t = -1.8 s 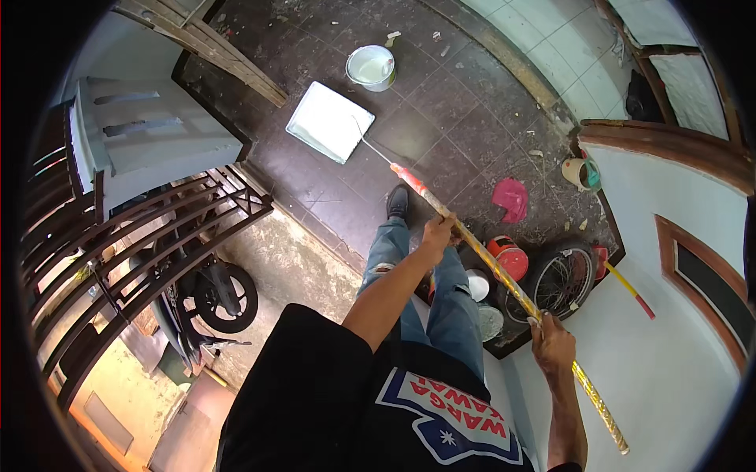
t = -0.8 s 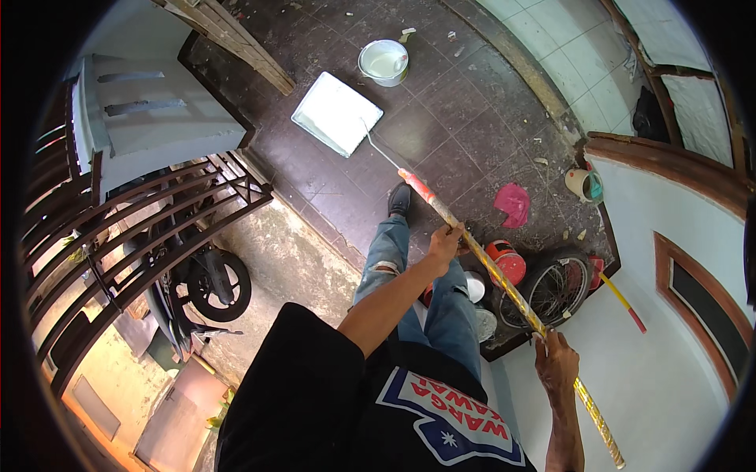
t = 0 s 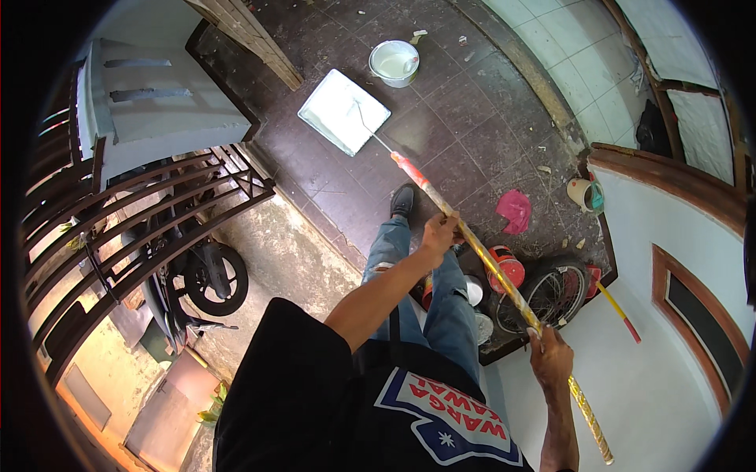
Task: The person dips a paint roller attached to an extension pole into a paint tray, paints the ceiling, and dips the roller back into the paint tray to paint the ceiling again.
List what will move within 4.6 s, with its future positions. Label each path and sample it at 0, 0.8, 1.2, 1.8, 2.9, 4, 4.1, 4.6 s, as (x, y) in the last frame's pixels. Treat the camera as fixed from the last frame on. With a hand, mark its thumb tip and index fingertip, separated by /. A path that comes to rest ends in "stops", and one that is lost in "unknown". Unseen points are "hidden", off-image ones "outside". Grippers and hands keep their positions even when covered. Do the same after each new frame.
paint roller on yellow extension pole: (478, 248) (459, 228) (472, 249) (461, 270) (465, 257) (462, 225) (461, 224) (486, 259)
left hand: (456, 211)/(459, 218) (429, 180)/(434, 189) (455, 218)/(457, 226) (439, 232)/(443, 239) (442, 217)/(446, 224) (438, 185)/(443, 193) (435, 182)/(440, 190) (469, 228)/(472, 236)
right hand: (535, 333)/(543, 326) (506, 299)/(517, 294) (532, 339)/(541, 334) (507, 348)/(516, 341) (511, 333)/(521, 329) (512, 302)/(522, 300) (510, 301)/(520, 299) (538, 347)/(547, 343)

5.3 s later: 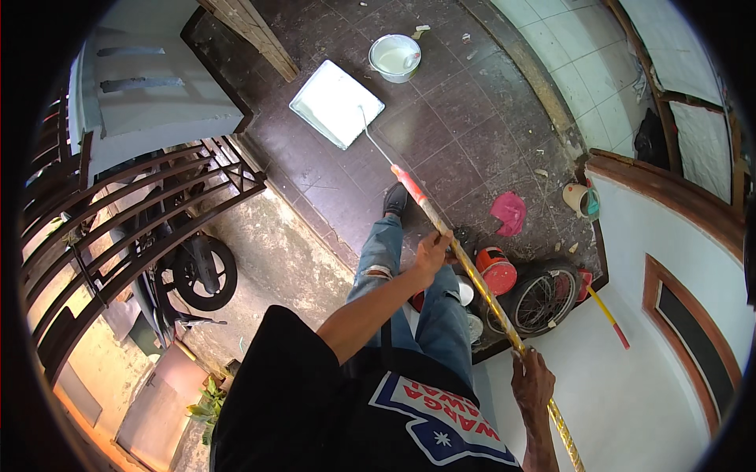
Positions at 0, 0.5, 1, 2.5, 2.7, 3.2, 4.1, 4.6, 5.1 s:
paint roller on yellow extension pole: (470, 268) (452, 256) (446, 264) (435, 222) (432, 215) (426, 217) (438, 241) hidden hidden
left hand: (449, 229)/(452, 236) (421, 207)/(426, 213) (401, 170)/(403, 186) (402, 152)/(407, 166) (395, 150)/(401, 163) (400, 165)/(405, 176) (378, 252)/(363, 158) unknown
right hand: (517, 355)/(526, 351) (500, 340)/(511, 335) (510, 383)/(521, 379) (488, 324)/(499, 324) (492, 323)/(503, 323) (492, 327)/(499, 320) (581, 367)/(579, 336) (539, 371)/(538, 329) unknown

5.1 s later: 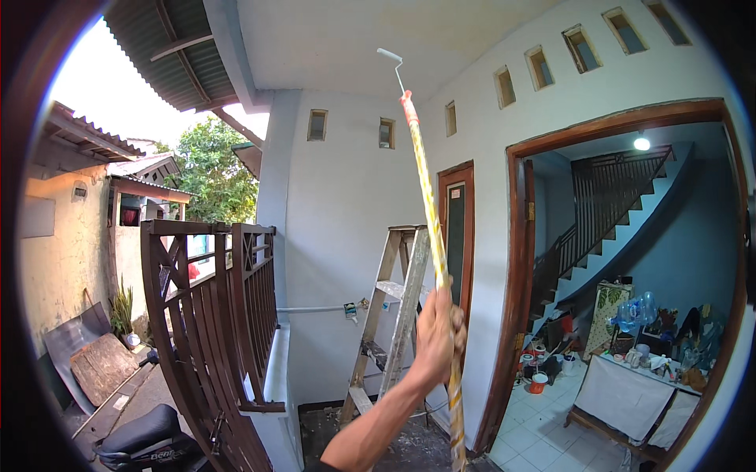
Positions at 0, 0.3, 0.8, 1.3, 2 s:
paint roller on yellow extension pole: (441, 265) (448, 193) (486, 169) (424, 162) (465, 154)
left hand: (444, 292)/(459, 289) (454, 197)/(467, 203) (489, 170)/(491, 179) (365, 336)/(349, 296) (385, 376)/(380, 347)
right hand: outside (491, 466)/(473, 457) (537, 408)/(516, 398) (492, 368)/(471, 362) (525, 279)/(506, 285)

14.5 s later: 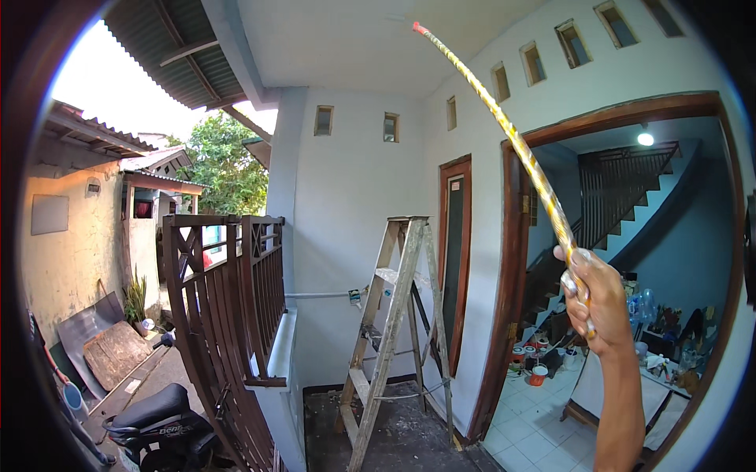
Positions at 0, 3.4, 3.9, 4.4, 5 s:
paint roller on yellow extension pole: (510, 132) (511, 139) (418, 160) (385, 157) (419, 131)
right hand: (573, 248)/(554, 253) (585, 273)/(564, 271) (462, 241)/(455, 245) (436, 250)/(428, 254) (490, 248)/(472, 250)

